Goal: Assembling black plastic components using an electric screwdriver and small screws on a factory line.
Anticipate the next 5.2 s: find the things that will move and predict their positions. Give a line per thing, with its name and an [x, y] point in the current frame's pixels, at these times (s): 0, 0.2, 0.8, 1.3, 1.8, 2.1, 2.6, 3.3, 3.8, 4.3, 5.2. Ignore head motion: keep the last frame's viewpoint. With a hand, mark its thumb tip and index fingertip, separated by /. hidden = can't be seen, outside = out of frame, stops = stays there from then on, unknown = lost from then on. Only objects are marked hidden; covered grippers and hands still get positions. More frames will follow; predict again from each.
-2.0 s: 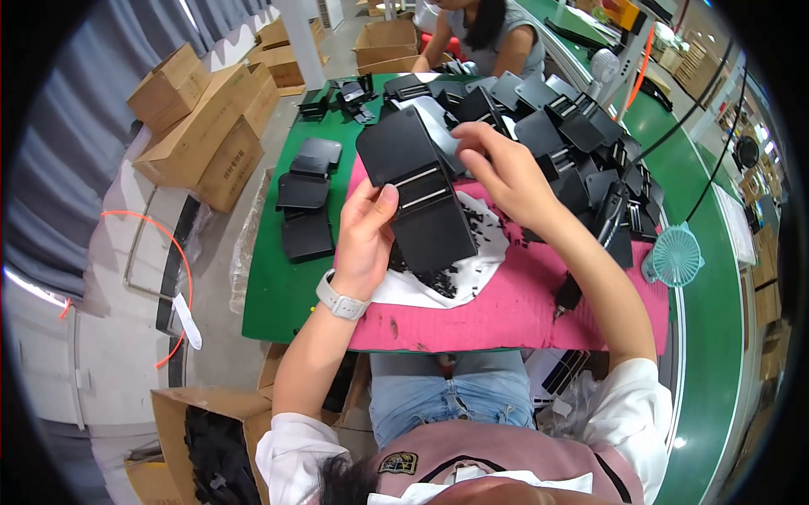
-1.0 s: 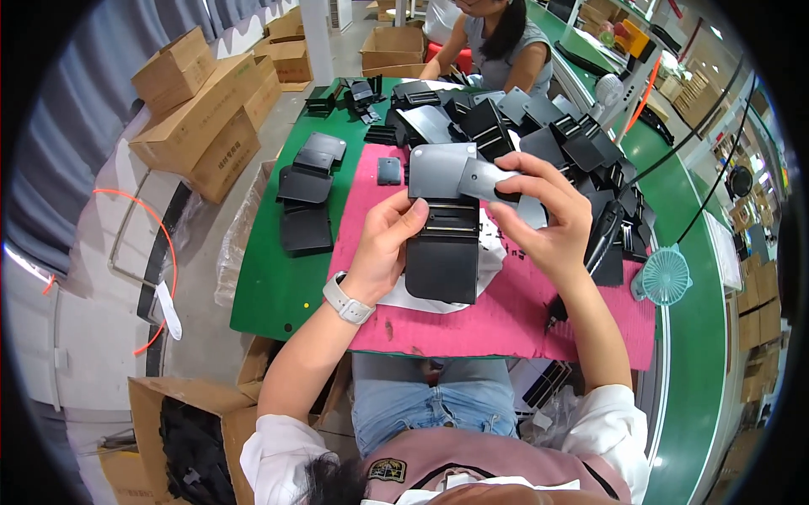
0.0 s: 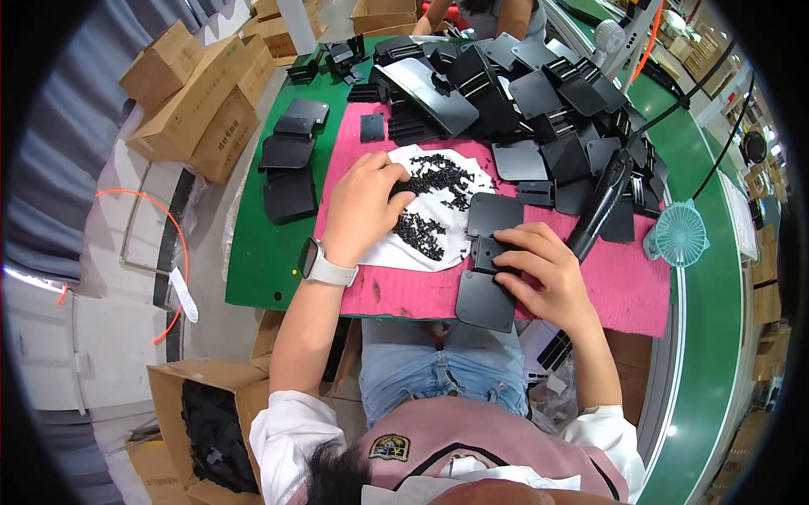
black electric screwdriver: [599, 208] [599, 208] [616, 199] [671, 198] [641, 203] [629, 208] [614, 193] [588, 190] [576, 209] [610, 190] [620, 210]
black hinged plastic stand: [490, 261] [493, 263] [493, 263] [493, 263] [493, 263] [493, 263] [493, 263] [488, 275] [487, 279] [488, 264] [495, 265]
left hand: [406, 193]/[400, 179] [407, 186]/[399, 183] [413, 163]/[419, 162] [481, 202]/[484, 191] [486, 225]/[490, 210] [483, 226]/[488, 206] [469, 231]/[467, 202] [477, 251]/[475, 213] [475, 252]/[474, 215] [478, 242]/[476, 215] [477, 227]/[478, 219]
right hand: [504, 275]/[507, 258] [570, 233]/[579, 221] [621, 180]/[600, 156] [732, 255]/[703, 148] [705, 276]/[680, 180] [705, 253]/[667, 164] [671, 227]/[590, 148] [543, 247]/[519, 178] [533, 283]/[501, 209] [621, 241]/[547, 174] [695, 223]/[652, 165]

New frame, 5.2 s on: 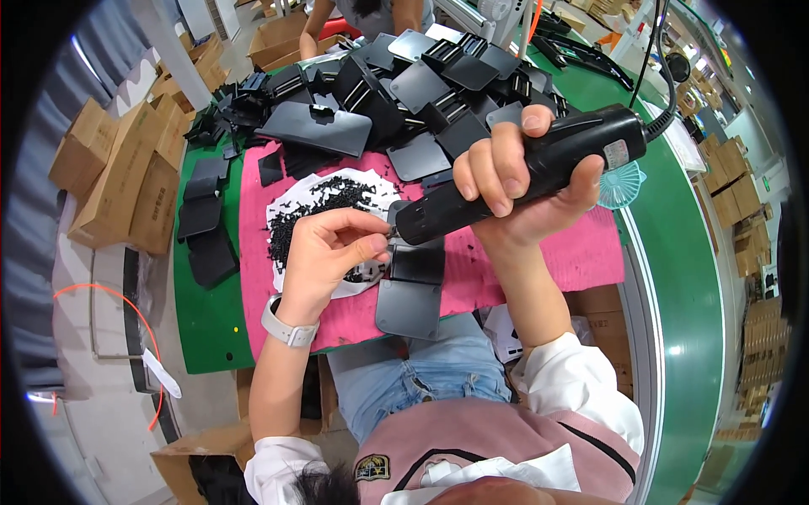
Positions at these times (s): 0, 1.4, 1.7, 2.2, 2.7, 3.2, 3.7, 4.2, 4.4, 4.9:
black electric screwdriver: [521, 174] [531, 183] [541, 215] [542, 189] [566, 171] stops
black hinged plastic stand: [413, 269] [415, 269] [418, 271] [209, 362] hidden hidden hidden hidden hidden hidden
black hinged plastic stand: [315, 128] [315, 128] [315, 128] [315, 128] [315, 128] [288, 86] [224, 187] [237, 192] [278, 200] [308, 215]
small black cover plate: hidden hidden hidden hidden hidden hidden hidden [292, 156] [307, 131] [308, 207]
left hand: [383, 237]/[384, 228] [429, 284]/[419, 246] [432, 284]/[421, 248] [206, 363]/[179, 349] outside [196, 273]/[189, 259] [201, 192]/[203, 171] [203, 193]/[212, 175] [254, 186]/[268, 175] [285, 199]/[302, 187]
right hand: [613, 160]/[539, 116] [527, 245]/[458, 202] [492, 294]/[458, 221] [524, 194]/[535, 147] [412, 166]/[409, 113] [348, 111]/[341, 88] [328, 145]/[318, 127] [318, 159]/[301, 133] [327, 144]/[312, 114] [343, 218]/[327, 205]

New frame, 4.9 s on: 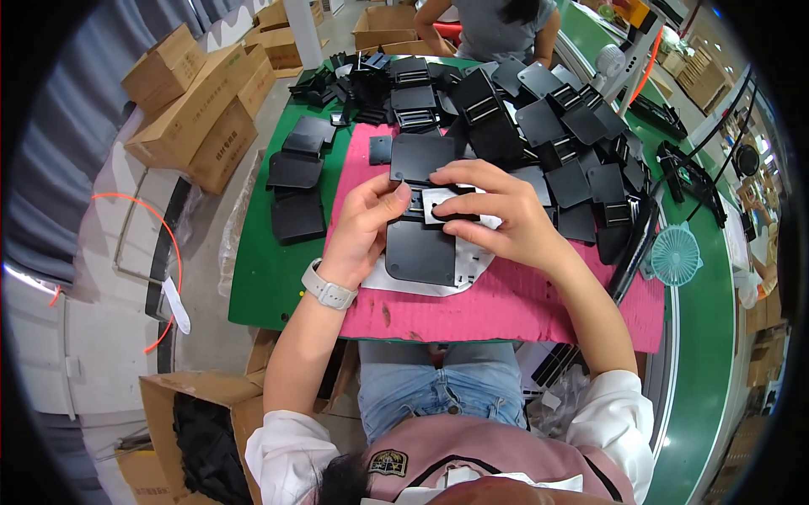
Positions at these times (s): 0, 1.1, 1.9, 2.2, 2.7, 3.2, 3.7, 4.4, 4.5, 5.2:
black electric screwdriver: [636, 246] [636, 246] [633, 252] [623, 239] [669, 281] [657, 279] [650, 273] [646, 239] [627, 231] [670, 251]
black hinged plastic stand: [422, 210] [618, 268] [519, 288] [519, 288] [519, 288] [519, 288] [519, 288] [509, 293] stops
small black cover plate: [449, 205] [628, 261] [538, 285] stops
left hand: [407, 187]/[420, 180] [544, 281]/[543, 271] [510, 214]/[505, 215] [514, 241]/[510, 241] [522, 298]/[520, 296] [507, 308]/[504, 299] [508, 303]/[499, 296] [499, 285]/[486, 264] [495, 286]/[480, 265] [493, 286]/[478, 269]
right hand: [456, 224]/[449, 207] [624, 270]/[634, 251] [630, 241]/[649, 247] [618, 226]/[631, 226] [728, 315]/[706, 225] [704, 290]/[665, 225] [698, 259]/[662, 212] [592, 251]/[583, 208] [554, 265]/[556, 221] [678, 261]/[638, 193]

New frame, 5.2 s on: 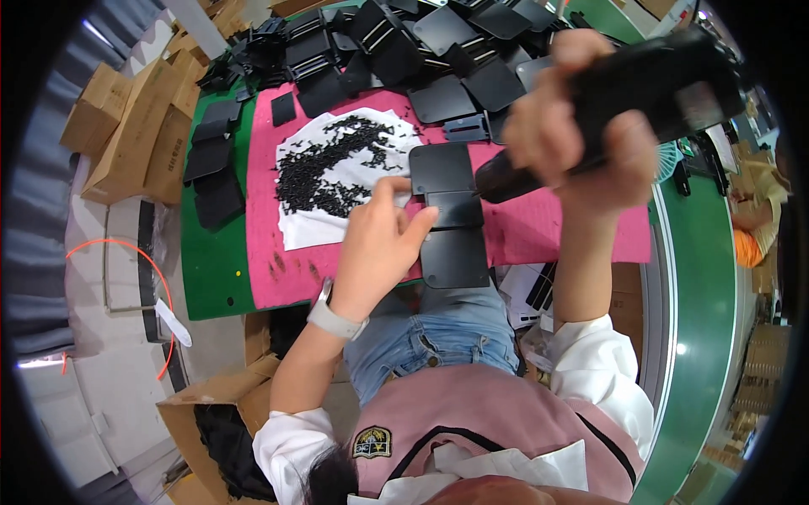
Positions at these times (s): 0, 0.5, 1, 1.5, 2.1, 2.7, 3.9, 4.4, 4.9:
black electric screwdriver: [613, 116] [689, 223] [673, 221] [649, 194] [616, 135] [605, 116] [604, 114] [582, 139] [597, 167]
left hand: [429, 215]/[410, 201] [504, 175]/[509, 166] [501, 218]/[498, 212] [465, 231]/[460, 219] [465, 233]/[457, 189] [466, 231]/[459, 194] [466, 228]/[459, 193] [467, 230]/[454, 198] [470, 233]/[453, 194]
right hand: [632, 131]/[547, 53] [697, 256]/[677, 171] [739, 261]/[727, 183] [702, 214]/[655, 129] [606, 123]/[562, 86] [551, 138]/[534, 97] [527, 162]/[521, 122] [525, 208]/[497, 143] [579, 186]/[568, 141]

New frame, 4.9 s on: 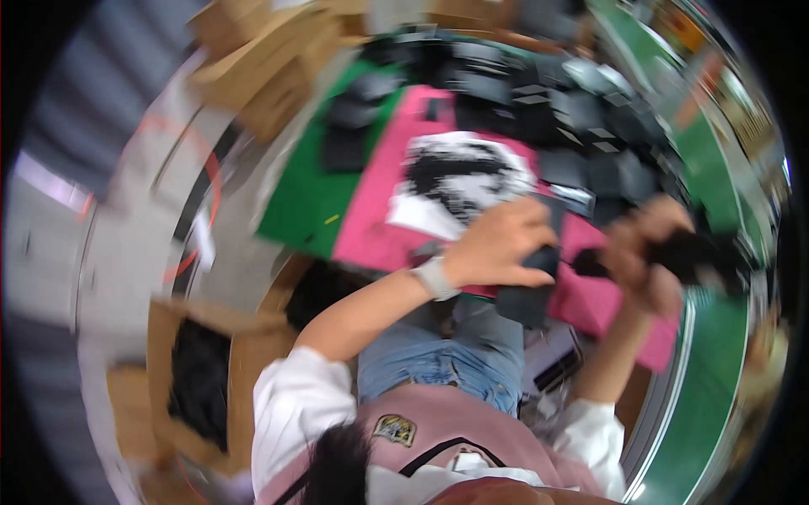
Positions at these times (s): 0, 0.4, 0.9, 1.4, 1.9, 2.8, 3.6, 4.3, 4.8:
black electric screwdriver: [664, 259] [651, 235] [644, 197] [650, 217] stops
black hinged plastic stand: [531, 259] [216, 290] hidden hidden hidden hidden hidden hidden hidden
black hinged plastic stand: hidden hidden hidden hidden [563, 96] [347, 71] [439, 90] [491, 114] [538, 242]
small black cover plate: hidden hidden hidden hidden hidden [465, 109] [526, 69] [499, 124] [534, 246]
left hand: [542, 282]/[544, 244] [206, 288]/[192, 284] [182, 293]/[180, 288] [485, 100]/[488, 94] [516, 136]/[511, 110] [307, 64]/[320, 56] [430, 80]/[435, 65] [485, 124]/[481, 93] [471, 193]/[470, 162]
right hand: [648, 268]/[650, 234] [645, 215]/[650, 193] [633, 212]/[664, 193] [582, 169]/[610, 133] [565, 148]/[605, 106] [496, 133]/[482, 115] [527, 66]/[521, 58] [503, 135]/[520, 102] [540, 238]/[535, 226]

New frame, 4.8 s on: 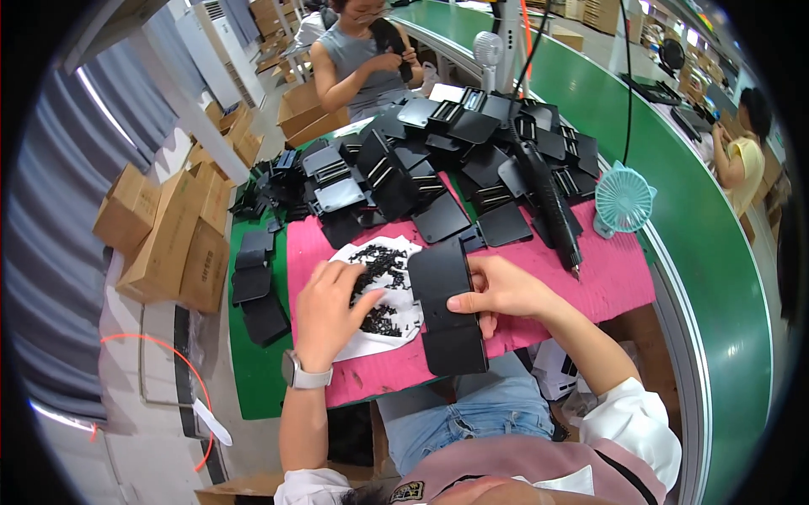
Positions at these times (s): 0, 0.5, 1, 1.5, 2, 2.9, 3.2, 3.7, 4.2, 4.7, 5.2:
black electric screwdriver: [547, 202] [547, 202] [541, 195] [536, 198] [522, 221] [524, 229] [528, 204] [521, 201] [505, 204] [527, 222] [531, 235]
left hand: [377, 297]/[361, 273] [346, 282]/[340, 280] [347, 260]/[352, 261] [410, 272]/[421, 264] [411, 281]/[422, 273] [428, 290]/[427, 281] [424, 301]/[420, 296] [439, 319]/[432, 316] [441, 320]/[434, 320] [435, 310]/[428, 309] [429, 304]/[429, 294]
right hand: [449, 302]/[445, 286] [495, 247]/[511, 235] [533, 194]/[546, 167] [600, 178]/[502, 96] [613, 227]/[536, 161] [607, 231]/[536, 170] [543, 225]/[479, 183] [486, 226]/[462, 193] [465, 249]/[452, 216] [517, 263]/[483, 211] [619, 223]/[544, 183]

